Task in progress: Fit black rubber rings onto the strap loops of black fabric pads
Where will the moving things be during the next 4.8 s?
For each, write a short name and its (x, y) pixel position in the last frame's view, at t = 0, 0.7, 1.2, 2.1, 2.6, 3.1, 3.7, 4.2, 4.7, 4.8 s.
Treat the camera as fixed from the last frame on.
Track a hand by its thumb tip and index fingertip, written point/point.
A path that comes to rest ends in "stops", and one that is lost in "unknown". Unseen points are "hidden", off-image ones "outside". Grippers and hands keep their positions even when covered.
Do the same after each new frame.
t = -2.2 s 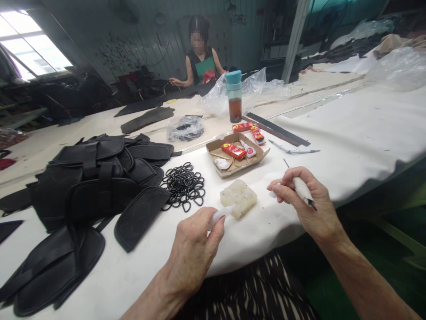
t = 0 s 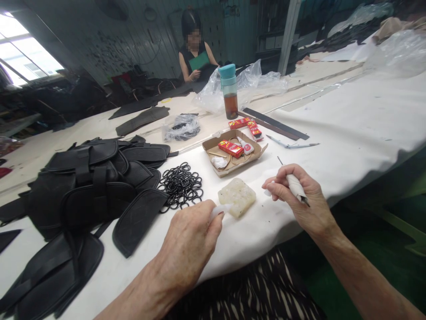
white-handled awl: (295, 185) (287, 196) (240, 201) (237, 202) (260, 188) (262, 188) (263, 187) (265, 189) (269, 190) (269, 190)
tiny white bottle cap: (267, 192) (258, 197) (220, 199) (219, 203) hidden hidden hidden hidden (247, 188) (247, 188)
right hand: (268, 182)/(281, 184) (260, 189)/(271, 190) (229, 205)/(227, 201) (227, 203)/(223, 202) (238, 192)/(245, 186) (239, 190)/(247, 186) (241, 189)/(248, 186) (242, 190)/(249, 187) (245, 190)/(253, 188) (246, 190)/(253, 188)

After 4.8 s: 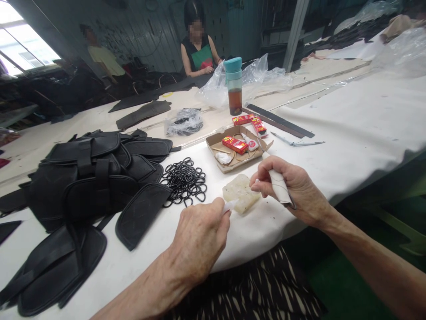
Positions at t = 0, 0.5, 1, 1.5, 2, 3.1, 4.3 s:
white-handled awl: (278, 185) (280, 186) (279, 185) (279, 185) (276, 185) (270, 187) (239, 189)
small white glue bottle: (228, 207) (228, 206) (228, 206) (228, 206) (224, 209) (215, 208) hidden
tiny white bottle cap: (255, 183) (257, 183) (256, 182) (256, 182) (253, 182) (243, 191) (213, 198)
left hand: (225, 213)/(220, 226) (225, 211)/(216, 227) (225, 211)/(215, 226) (225, 211)/(215, 226) (223, 214)/(213, 232) (216, 213)/(216, 226) unknown
right hand: (254, 185)/(261, 183) (255, 185)/(263, 182) (254, 186)/(262, 183) (255, 184)/(262, 182) (253, 183)/(259, 182) (248, 182)/(255, 183) (214, 194)/(225, 190)

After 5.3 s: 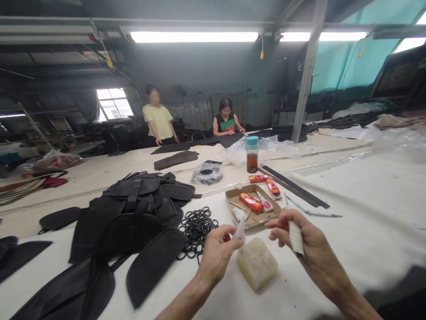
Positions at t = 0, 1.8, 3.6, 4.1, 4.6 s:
white-handled awl: (296, 236) (313, 247) outside outside outside
small white glue bottle: (240, 229) (232, 191) (221, 201) stops
black fabric pad with strap: (154, 264) (154, 264) (96, 307) outside outside
left hand: (241, 241)/(243, 240) (233, 191)/(229, 189) outside/(101, 311) outside outside/(106, 312)
right hand: (271, 229)/(278, 231) (289, 236)/(294, 244) outside (143, 318)/(158, 307) outside

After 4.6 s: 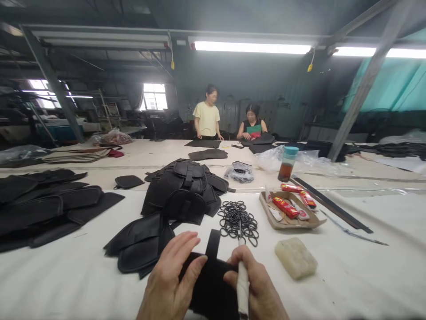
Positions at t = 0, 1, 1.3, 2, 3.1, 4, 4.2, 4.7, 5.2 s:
white-handled awl: (243, 286) (235, 265) (233, 261) (241, 246) (240, 255) (242, 255) (244, 255) (251, 252) (244, 238)
black fabric pad with strap: (213, 284) (216, 275) (217, 274) (223, 281) (225, 287) (220, 296) (219, 298) (219, 294) (219, 293)
left hand: (200, 259)/(200, 242) (214, 248)/(216, 257) (213, 246)/(212, 257) (218, 249)/(219, 260) (218, 249)/(220, 256) (217, 252)/(221, 261) (217, 252)/(220, 261) (217, 250)/(218, 262) (218, 250)/(222, 261)

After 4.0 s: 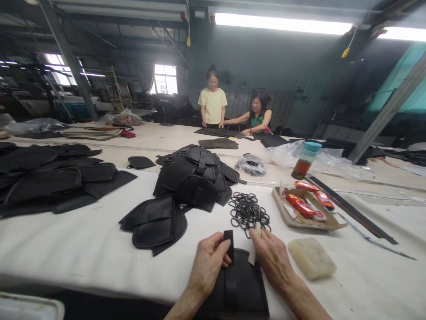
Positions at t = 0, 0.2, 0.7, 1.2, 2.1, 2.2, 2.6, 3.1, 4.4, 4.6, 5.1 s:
white-handled awl: (254, 246) (256, 246) (266, 245) (262, 230) (257, 222) (258, 221) (251, 226) (244, 242) outside (236, 298) (253, 310)
black fabric pad with strap: (236, 284) (236, 287) (237, 282) (237, 282) (237, 278) (237, 278) (236, 276) (232, 278) (225, 269) (221, 265) (224, 274)
black rubber ring: hidden hidden hidden (247, 226) (239, 238) (238, 237) (234, 239) (226, 239) hidden hidden (231, 282)
left hand: (231, 240)/(234, 249) (231, 240)/(233, 250) (231, 238)/(231, 250) (232, 238)/(235, 249) (234, 240)/(240, 246) (233, 240)/(240, 245) (230, 241)/(235, 233) (229, 240)/(232, 239) (222, 264)/(223, 274) (227, 263)/(229, 272) (227, 270)/(238, 270)
right hand: (261, 238)/(251, 240) (262, 238)/(252, 239) (265, 234)/(259, 234) (247, 221)/(253, 222) (244, 233)/(247, 226) (243, 233)/(247, 225) (238, 234)/(243, 228) (232, 237)/(235, 238) (211, 308)/outside (227, 306)/outside (241, 288)/(239, 283)

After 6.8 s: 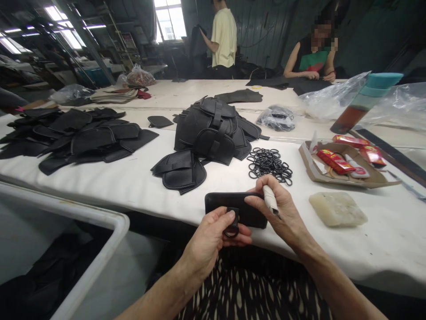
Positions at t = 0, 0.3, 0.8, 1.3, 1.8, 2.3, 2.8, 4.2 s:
white-handled awl: (270, 199) (270, 197) (270, 198) (269, 196) (313, 202) outside outside (322, 216)
black fabric pad with strap: (236, 210) (237, 209) (238, 208) (239, 207) (238, 207) (251, 194) (251, 192) (252, 198)
black rubber ring: (231, 232) (234, 227) (234, 230) (233, 227) (231, 222) (249, 208) (250, 208) (253, 212)
left hand: (237, 212)/(238, 217) (238, 210)/(242, 214) (239, 209)/(243, 216) (239, 208)/(241, 216) (237, 205)/(238, 211) (248, 197)/(254, 196) (251, 198)/(256, 197) (252, 200)/(259, 203)
right hand: (250, 198)/(259, 195) (251, 197)/(259, 193) (252, 197)/(261, 194) (251, 196)/(259, 192) (286, 193)/(291, 190) (408, 213)/(390, 227) (386, 202)/(386, 225) (292, 198)/(285, 206)

